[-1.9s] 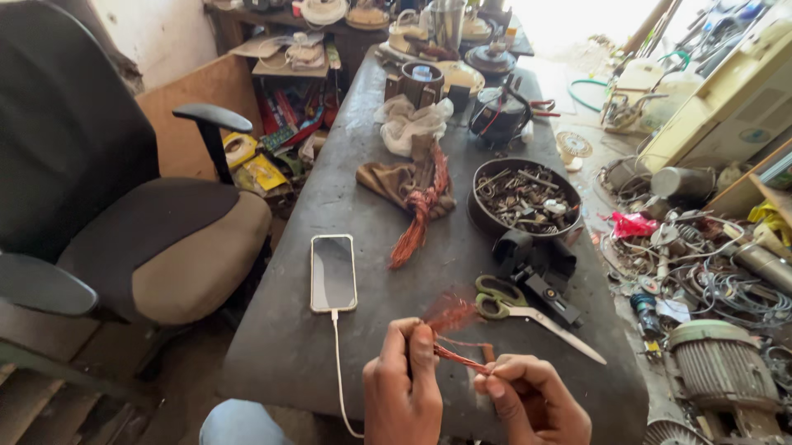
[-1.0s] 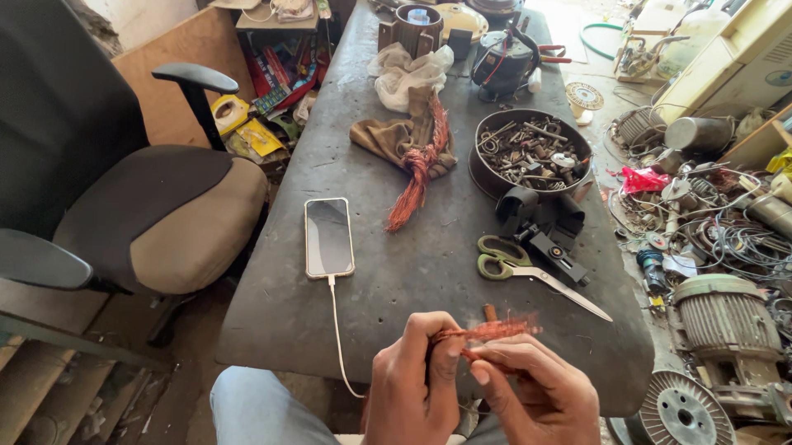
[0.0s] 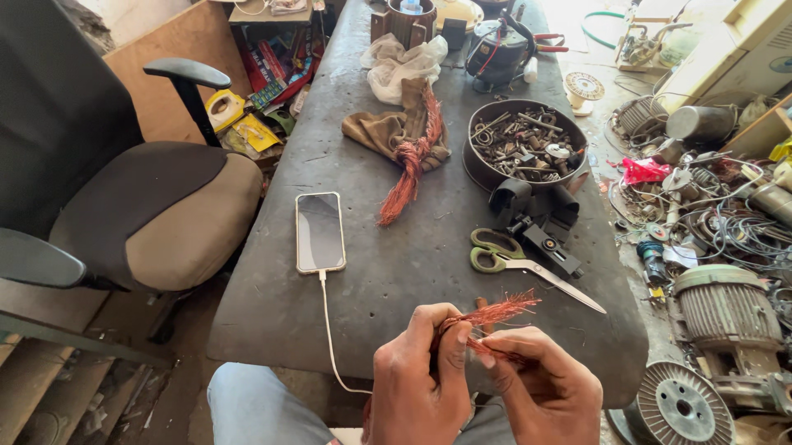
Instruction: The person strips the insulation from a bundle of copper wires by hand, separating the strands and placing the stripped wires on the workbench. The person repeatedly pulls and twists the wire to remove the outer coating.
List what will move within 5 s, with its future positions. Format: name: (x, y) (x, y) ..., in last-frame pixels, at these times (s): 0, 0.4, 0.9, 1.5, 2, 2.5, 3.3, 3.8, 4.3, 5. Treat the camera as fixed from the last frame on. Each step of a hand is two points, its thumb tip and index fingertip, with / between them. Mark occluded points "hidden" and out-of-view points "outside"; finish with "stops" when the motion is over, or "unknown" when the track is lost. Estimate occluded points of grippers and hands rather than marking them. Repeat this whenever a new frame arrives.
copper wire bundle: (450, 329) (452, 325) (457, 325) (444, 313) (433, 308) (394, 300) (236, 292) (282, 301) (320, 328) (243, 383)
thick knotted copper wire bundle: (411, 153) (411, 153) (411, 153) (411, 153) (411, 153) (411, 153) (411, 153) (411, 153) (402, 152) (356, 166)
single thin copper strand: hidden hidden hidden hidden (538, 346) hidden hidden (412, 255) hidden hidden
left hand: (463, 322)/(455, 319) (467, 318)/(457, 316) (470, 321)/(462, 316) (459, 306)/(451, 306) (433, 298)/(432, 302) (400, 293)/(393, 290) (240, 288)/(238, 289) (289, 303)/(290, 302) (314, 330)/(318, 325) (234, 386)/(242, 381)
right hand: (486, 356)/(487, 341) (491, 353)/(483, 343) (495, 355)/(483, 337) (506, 365)/(535, 326) (577, 351)/(571, 346) (636, 337)/(633, 333) (565, 341)/(564, 333) (436, 288)/(445, 302) (419, 189)/(439, 179) (488, 185)/(486, 174)

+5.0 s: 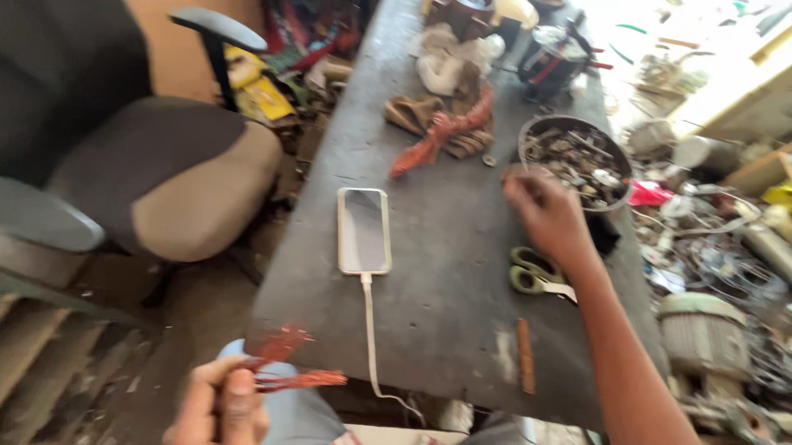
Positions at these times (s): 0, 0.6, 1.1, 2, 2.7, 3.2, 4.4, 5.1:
copper wire bundle: (250, 373) (394, 332) (428, 339) (430, 360) (473, 373) (459, 361) (515, 380) (522, 393)
green-handled scissors: (557, 287) (588, 342) (654, 398) stops
short brown stick: (525, 356) (499, 397) (514, 430) stops
left hand: (242, 377)/(247, 371) (407, 319)/(421, 308) (447, 351)/(441, 333) (419, 360)/(451, 389) outside outside/(411, 439) (471, 430)/(474, 407) outside/(469, 444)
right hand: (514, 189)/(512, 178) (514, 347)/(513, 324) (473, 308)/(467, 306) (452, 325)/(444, 312) (513, 330)/(505, 317) (472, 325)/(452, 308) (662, 338)/(596, 370) (659, 314)/(598, 356)

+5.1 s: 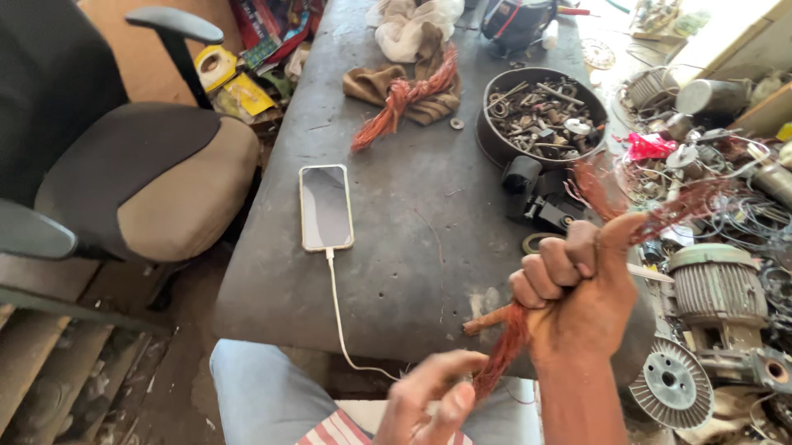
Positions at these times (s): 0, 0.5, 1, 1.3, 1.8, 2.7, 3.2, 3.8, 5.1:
copper wire bundle: (520, 319) (517, 315) (512, 314) (510, 320) (479, 304) (486, 321) (475, 292) (426, 273) (463, 285)
left hand: (472, 395)/(474, 378) (465, 385)/(466, 372) (482, 378)/(486, 360) (464, 387)/(462, 379) (467, 341)/(466, 318) (475, 397)/(462, 387) (444, 350)/(441, 310) (427, 269)/(435, 287) (436, 271)/(431, 281)
right hand: (649, 219)/(592, 272) (622, 221)/(579, 275) (603, 230)/(564, 284) (611, 242)/(566, 296) (575, 212)/(531, 267) (543, 205)/(514, 257) (508, 178)/(488, 228) (435, 261)/(434, 250) (454, 287)/(443, 290)

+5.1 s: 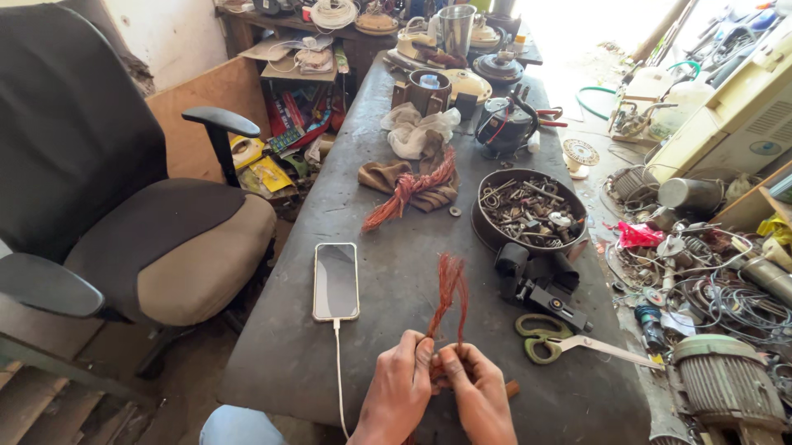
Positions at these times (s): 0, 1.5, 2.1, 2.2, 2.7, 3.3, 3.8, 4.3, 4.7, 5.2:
copper wire bundle: (455, 352) (684, 416) (525, 353) (493, 346) (409, 349) (412, 340) (415, 325) (465, 326) (448, 325) (453, 332)
tied copper wire bundle: (436, 324) (402, 226) (416, 212) stops
left hand: (430, 337)/(425, 347) (391, 238)/(392, 231) (508, 419)/(518, 376) (487, 379)/(504, 351) (389, 280)/(404, 313) (385, 251)/(400, 274) (353, 202)/(371, 222) (336, 324)/(343, 309) (458, 332)/(468, 333) (445, 259)/(441, 283)
right hand: (447, 354)/(437, 358) (704, 397)/(682, 421) (552, 373)/(536, 397) (508, 365)/(492, 377) (414, 375)/(411, 380) (441, 398)/(426, 399) (462, 417)/(456, 389) (491, 403)/(486, 373) (467, 387)/(462, 357) (472, 383)/(465, 352)

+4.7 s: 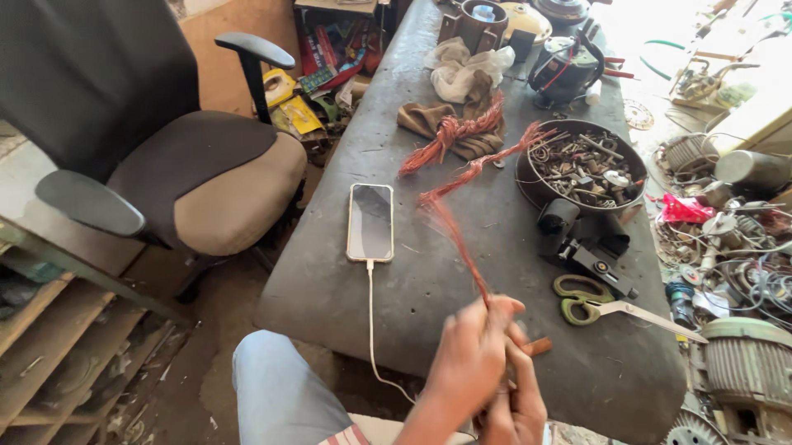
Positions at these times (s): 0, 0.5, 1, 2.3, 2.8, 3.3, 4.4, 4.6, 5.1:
copper wire bundle: (485, 297) (488, 304) (458, 297) (379, 312) (413, 332) (438, 344) (436, 339) (445, 344) (452, 337)
single thin copper strand: (466, 269) (466, 269) (466, 269) (466, 269) (477, 261) (474, 291) hidden hidden hidden
left hand: (499, 305)/(507, 307) (488, 227)/(480, 252) (455, 182)/(462, 211) (395, 199)/(408, 228) (413, 234)/(437, 253) (434, 241)/(457, 263) (419, 222)/(436, 250) (428, 235)/(446, 263) (450, 251)/(460, 287)
right hand: (497, 360)/(495, 330) (504, 357)/(499, 326) (472, 360)/(452, 345) (480, 309)/(476, 306) (478, 284)/(483, 284) (457, 303)/(460, 299) (444, 397)/(444, 381) (453, 381)/(461, 350) (453, 356)/(445, 366)

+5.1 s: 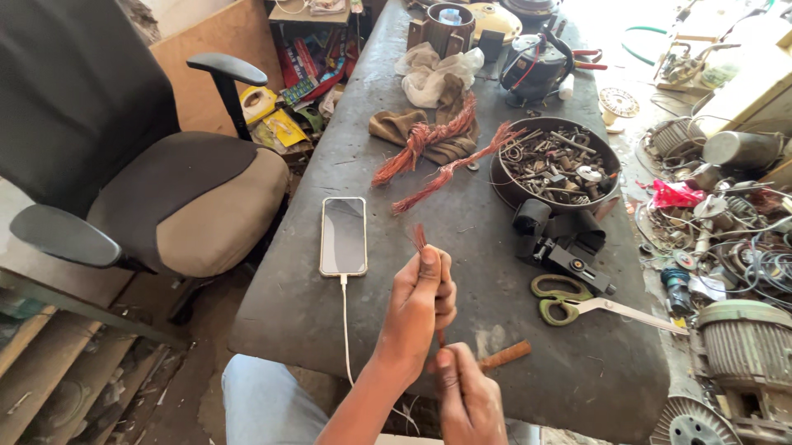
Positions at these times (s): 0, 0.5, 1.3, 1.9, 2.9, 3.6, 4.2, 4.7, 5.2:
copper wire bundle: (439, 336) (454, 344) (427, 340) (419, 338) (442, 342) (445, 348) (457, 362) stops
left hand: (429, 250)/(442, 286) (478, 295)/(482, 324) (449, 282)/(471, 316) (445, 274)/(455, 306) (452, 272)/(469, 297) (465, 278)/(471, 321) (478, 300)/(479, 346) (482, 304)/(476, 348) (483, 307)/(486, 350)
right hand: (444, 355)/(437, 366) (507, 300)/(463, 247) (518, 262)/(508, 250) (577, 277)/(580, 270) (472, 283)/(473, 272) (498, 286)/(492, 267) (492, 289)/(486, 265) (489, 290)/(485, 260) (488, 295)/(477, 272)

